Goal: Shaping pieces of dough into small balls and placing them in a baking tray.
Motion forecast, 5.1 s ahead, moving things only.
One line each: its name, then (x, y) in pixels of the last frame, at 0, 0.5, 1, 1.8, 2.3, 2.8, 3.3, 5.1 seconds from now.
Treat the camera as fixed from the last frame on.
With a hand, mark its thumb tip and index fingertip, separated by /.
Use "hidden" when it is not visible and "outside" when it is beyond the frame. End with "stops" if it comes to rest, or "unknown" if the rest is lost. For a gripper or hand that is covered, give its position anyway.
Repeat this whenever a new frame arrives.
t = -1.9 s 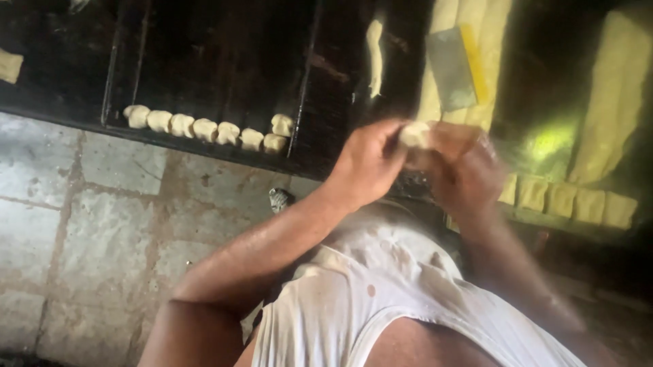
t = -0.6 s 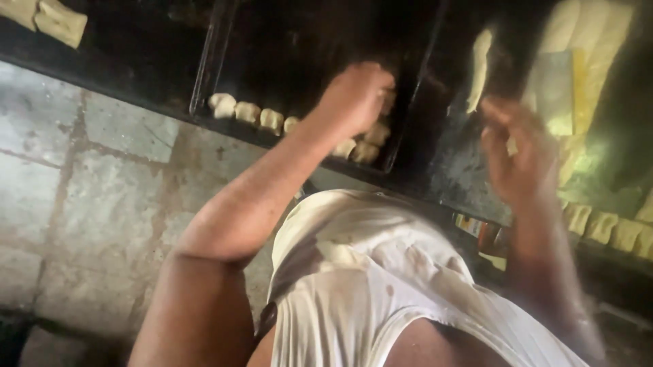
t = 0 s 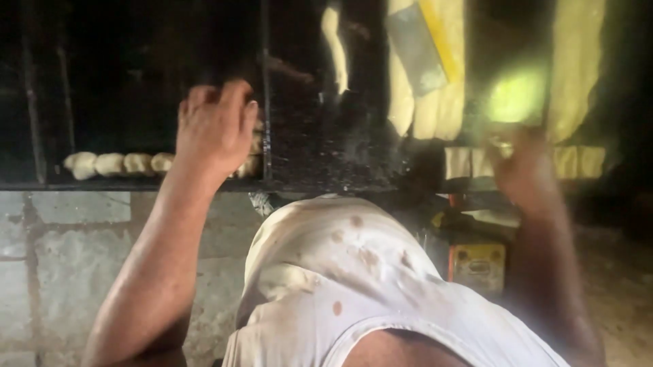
small dough piece: (230, 123) (206, 123) stops
small dough piece: (458, 162) (333, 126) (328, 84) (379, 118) (367, 131) (376, 134) (351, 136) hidden
left hand: (257, 107)/(252, 104) (332, 140)/(332, 124) (316, 96)/(310, 76) (383, 139)/(383, 125) (355, 124)/(365, 122) (364, 150)/(355, 150) (342, 156)/(325, 140) (301, 147)/(289, 123)
right hand: (485, 143)/(491, 136) (361, 125)/(357, 107) (367, 109)/(368, 94) (394, 113)/(395, 98) (374, 150)/(375, 142) (393, 124)/(395, 117) (364, 137)/(354, 118) (409, 104)/(435, 66)

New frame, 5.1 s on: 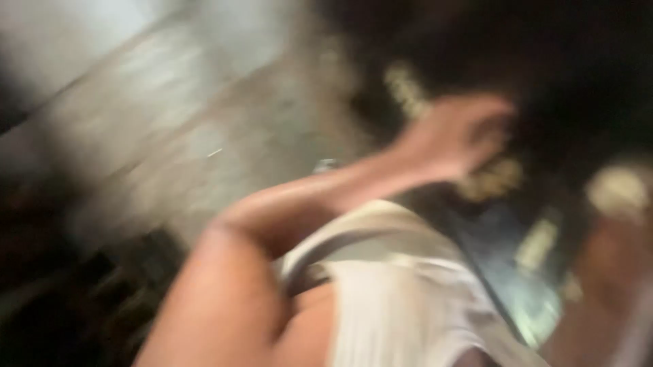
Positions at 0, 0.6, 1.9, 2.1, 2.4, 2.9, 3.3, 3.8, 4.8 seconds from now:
left hand: (500, 137)/(509, 108) (553, 85)/(556, 84) (599, 82)/(627, 68) (595, 192)/(620, 179) (586, 195)/(584, 182) (619, 146)/(621, 135) (628, 196)/(632, 186) (640, 189)/(636, 195) (643, 207)/(651, 205)
right hand: (605, 190)/outside (613, 197)/(629, 189) (616, 295)/(642, 279) (613, 289)/(627, 284) (585, 212)/(609, 194) (557, 197)/(566, 183) (636, 193)/(645, 191) (599, 214)/(625, 201) (602, 219)/(619, 221)

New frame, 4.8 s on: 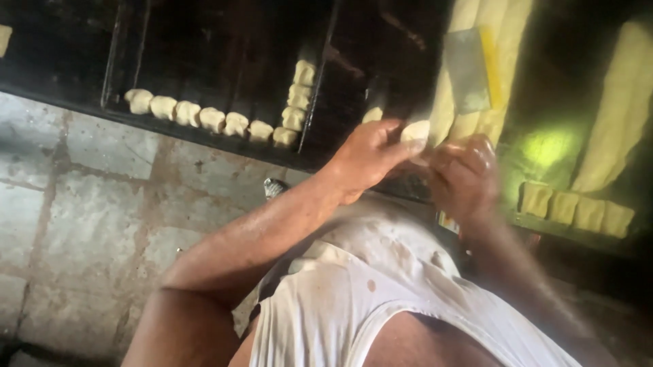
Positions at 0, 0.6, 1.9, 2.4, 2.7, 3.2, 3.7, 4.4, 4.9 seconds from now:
small dough piece: (415, 134) (371, 88) hidden (332, 59) stops
small dough piece: (536, 200) (536, 200) (536, 200) (432, 150) (415, 93) (504, 138) (526, 166) (465, 128) (429, 127)
left hand: (417, 149)/(427, 142) (343, 111)/(324, 69) (342, 57)/(341, 47) (409, 153)/(410, 148) (399, 107)/(396, 96) (432, 139)/(437, 129) (428, 143)/(439, 147) (441, 148)/(443, 132) (426, 137)/(426, 133)
right hand: (421, 165)/(427, 162) (382, 82)/(382, 76) (576, 227)/(577, 220) (439, 162)/(438, 149) (398, 139)/(401, 123) (455, 151)/(446, 145) (446, 181)/(471, 160) (446, 127)/(454, 120) (434, 127)/(431, 104)

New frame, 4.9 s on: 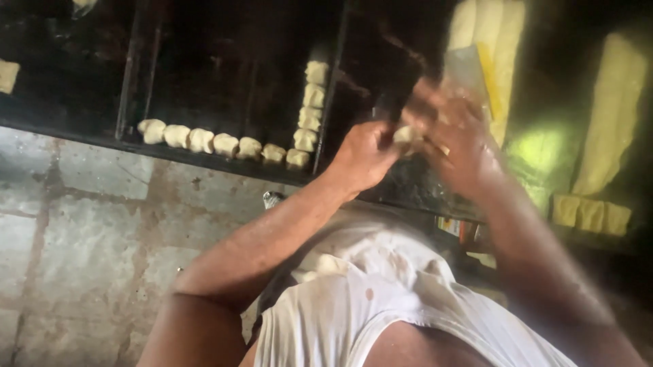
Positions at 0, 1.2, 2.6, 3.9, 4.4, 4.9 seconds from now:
small dough piece: (408, 138) (332, 52) stops
small dough piece: (566, 211) (566, 211) (334, 102) (435, 150) (413, 138) (399, 148)
thin dough strip: (378, 147) (378, 147) (359, 158) hidden hidden hidden
left hand: (412, 146)/(412, 141) (327, 46)/(329, 42) (336, 117)/(331, 100) (428, 167)/(426, 129) (416, 143)/(418, 133) (395, 140)/(379, 92)
right hand: (418, 136)/(414, 114) (506, 159)/(504, 151) (369, 169)/(368, 160) (447, 146)/(449, 138) (408, 166)/(421, 158) (412, 149)/(411, 132)

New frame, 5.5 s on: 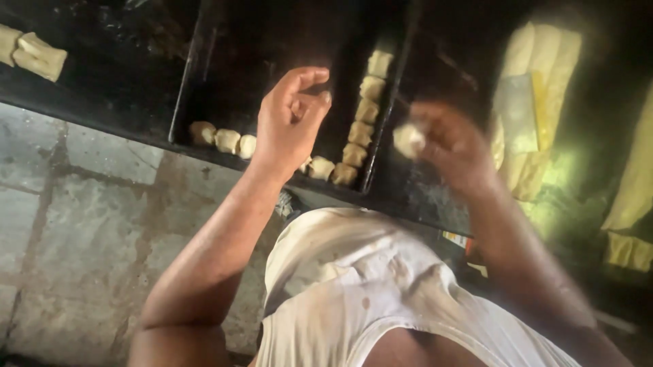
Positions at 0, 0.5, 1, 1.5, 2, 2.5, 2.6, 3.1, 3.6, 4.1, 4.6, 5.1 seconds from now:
small dough piece: (409, 140) (386, 17) (370, 41) (378, 42) stops
small dough piece: (621, 251) (621, 251) (621, 251) (621, 251) (522, 239) (475, 198) (470, 199) (469, 197) (447, 187) (417, 171) (398, 4) (386, 26)
left hand: (329, 99)/(325, 76) (371, 33)/(370, 22) (356, 37)/(361, 29) (366, 12)/outside (488, 222)/(490, 199) (459, 190)/(464, 191) (455, 189)/(458, 179) (454, 208)/(457, 191) (432, 185)/(431, 182) (352, 131)/(345, 85) (350, 74)/(349, 49) (381, 20)/(383, 14)
right hand: (415, 140)/(418, 114) (447, 94)/(447, 78) (524, 201)/(523, 200) (614, 251)/(613, 236) (519, 242)/(527, 220) (458, 212)/(463, 198) (461, 205)/(467, 195) (462, 188)/(477, 183) (446, 182)/(445, 161) (421, 175)/(425, 153) (418, 28)/(422, 22) (471, 161)/(475, 146)

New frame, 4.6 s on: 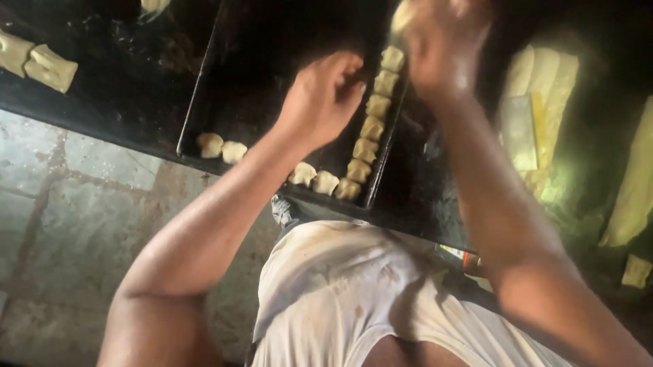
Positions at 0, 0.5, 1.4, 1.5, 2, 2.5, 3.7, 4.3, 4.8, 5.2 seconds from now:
small dough piece: (403, 16) (389, 37) stops
small dough piece: (637, 271) (637, 271) (618, 271) (613, 279) (517, 217) (507, 210) (434, 194) (442, 192) (426, 180) (417, 11)
left hand: (358, 85)/(357, 61) (383, 30)/(385, 24) (487, 152)/(499, 141) (491, 195)/(502, 180) (470, 201)/(475, 206) (471, 210)/(461, 196) (431, 193)/(436, 184) (429, 182)/(420, 152) (345, 146)/(340, 127) (313, 160)/(309, 147)
right hand: (421, 38)/(425, 32) (477, 165)/(480, 150) (609, 275)/(616, 275) (590, 278)/(599, 277) (474, 229)/(491, 211) (470, 196)/(464, 183) (443, 193)/(448, 185) (441, 173)/(441, 159) (426, 186)/(433, 162) (435, 20)/(445, 13)

